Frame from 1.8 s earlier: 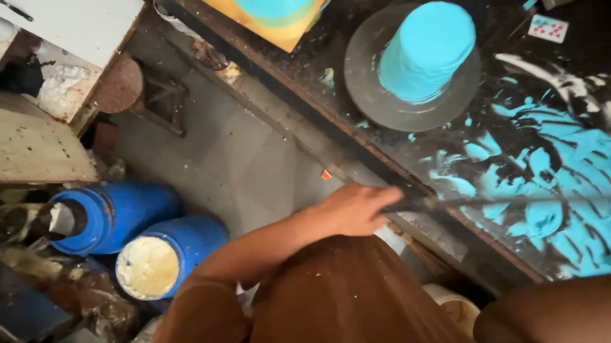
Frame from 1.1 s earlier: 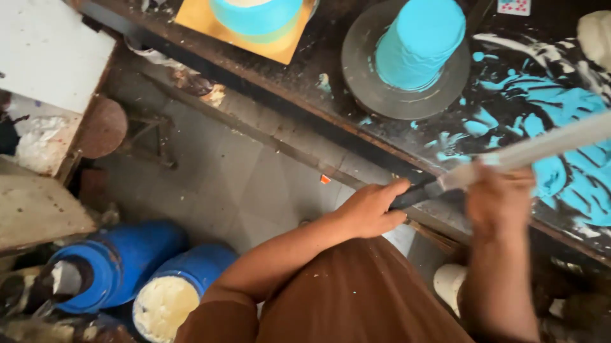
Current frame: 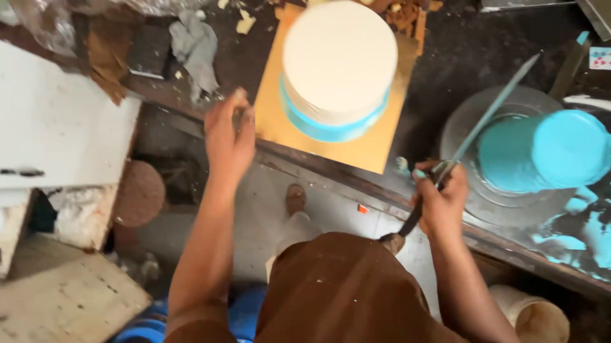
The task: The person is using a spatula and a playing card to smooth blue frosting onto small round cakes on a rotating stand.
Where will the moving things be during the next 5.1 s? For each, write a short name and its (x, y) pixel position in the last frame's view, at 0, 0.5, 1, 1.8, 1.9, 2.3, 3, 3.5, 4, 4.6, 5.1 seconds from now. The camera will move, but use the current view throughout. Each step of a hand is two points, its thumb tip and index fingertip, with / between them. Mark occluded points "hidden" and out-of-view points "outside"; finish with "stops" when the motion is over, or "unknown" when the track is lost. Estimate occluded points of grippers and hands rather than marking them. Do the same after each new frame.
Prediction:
long metal spatula with black handle: (468, 143) (439, 138) (445, 142) outside outside outside outside outside outside outside outside
white and blue tiered cake on gold board: (334, 91) (353, 82) (357, 86) (408, 158) stops
small blue frosted cake: (544, 152) (544, 152) (544, 152) (544, 152) (544, 152) (544, 152) (544, 152) (544, 152) (528, 158) (536, 168) (556, 189)
round gray cake turntable: (511, 155) (511, 155) (511, 155) (511, 155) (511, 155) (511, 155) (511, 155) (511, 155) (537, 184) (545, 198) (577, 223)
left hand: (259, 122)/(253, 106) (288, 99)/(291, 88) (283, 98)/(287, 89) (556, 302)/(555, 256) outside outside outside/(592, 315) (519, 216)/(514, 208) (461, 217)/(461, 217) (460, 246)/(436, 221) outside
right hand: (419, 178)/(429, 170) (397, 155)/(407, 150) (407, 158)/(421, 157) outside outside outside outside outside outside outside outside

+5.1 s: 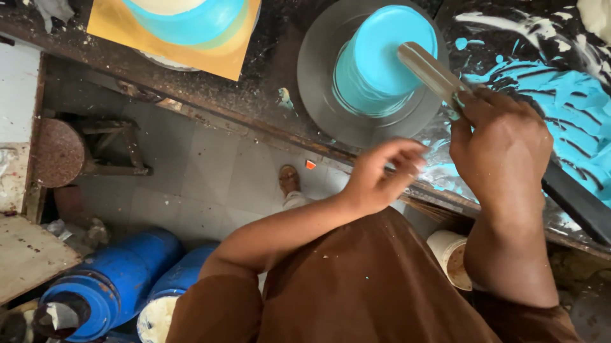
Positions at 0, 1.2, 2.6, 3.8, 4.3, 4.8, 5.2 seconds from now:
long metal spatula with black handle: (501, 133) (502, 140) (503, 145) (507, 143) (555, 161) (510, 115) (519, 117)
left hand: (412, 167)/(416, 143) (312, 119)/(290, 101) (312, 119)/(291, 100) (323, 131)/(302, 109) (474, 196)/(462, 186) (433, 168)/(415, 164) (348, 154)/(342, 143)
right hand: (468, 117)/(464, 98) (462, 120)/(459, 102) (468, 127)/(464, 111) (479, 127)/(478, 107) (525, 142)/(528, 133) (498, 151)/(497, 138) (500, 142)/(534, 108)

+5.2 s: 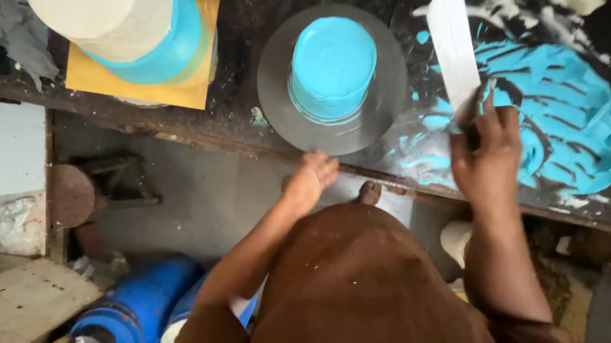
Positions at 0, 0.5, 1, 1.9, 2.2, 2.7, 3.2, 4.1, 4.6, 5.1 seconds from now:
long metal spatula with black handle: (468, 105) (425, 100) (400, 101) (501, 108) (472, 99) (458, 87) (422, 93) (434, 96) (487, 160) (436, 87)
small blue frosted cake: (332, 69) (334, 74) (336, 71) (349, 74) (349, 74) (343, 72) stops
round gray cake turntable: (331, 81) (330, 86) (333, 83) (350, 86) (350, 86) (339, 87) stops
left hand: (324, 160)/(320, 150) (301, 142)/(302, 152) (305, 142)/(308, 148) (399, 186)/(389, 179) (402, 172)/(393, 169) (301, 146)/(305, 148) (304, 141)/(303, 146) (365, 186)/(367, 172) (376, 200)/(368, 199) (358, 161)/(342, 154)
right hand: (456, 131)/(479, 94) (434, 120)/(431, 101) (407, 125)/(405, 104) (557, 131)/(551, 124) (432, 133)/(446, 111) (461, 116)/(467, 103) (429, 116)/(429, 100) (424, 119)/(420, 111) (476, 124)/(479, 111) (428, 130)/(440, 105)

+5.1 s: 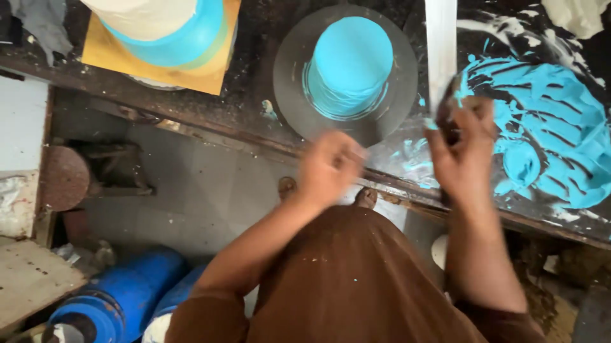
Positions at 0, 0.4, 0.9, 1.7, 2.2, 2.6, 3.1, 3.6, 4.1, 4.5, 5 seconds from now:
long metal spatula with black handle: (442, 86) (446, 99) (424, 101) (519, 166) (450, 91) (485, 105) (451, 99) (421, 94) (418, 84) (513, 214) (462, 107)
small blue frosted cake: (349, 67) (361, 69) (356, 68) (368, 68) (368, 68) (368, 68) (362, 66) stops
round gray cake turntable: (346, 78) (351, 79) (349, 79) (361, 79) (361, 79) (361, 79) (351, 79) stops
left hand: (361, 154)/(346, 147) (309, 135)/(301, 124) (319, 142)/(309, 131) (422, 191)/(417, 175) (384, 165)/(380, 171) (300, 114)/(275, 103) (315, 138)/(309, 130) (316, 136)/(311, 129) (367, 183)/(363, 166) (403, 203)/(393, 191) (396, 175)/(385, 169)
right hand: (431, 128)/(444, 104) (447, 126)/(453, 114) (429, 124)/(432, 110) (550, 146)/(547, 136) (453, 130)/(451, 104) (475, 140)/(488, 129) (451, 121)/(458, 110) (429, 118)/(431, 108) (409, 111)/(403, 101) (499, 119)/(500, 117) (421, 144)/(435, 110)

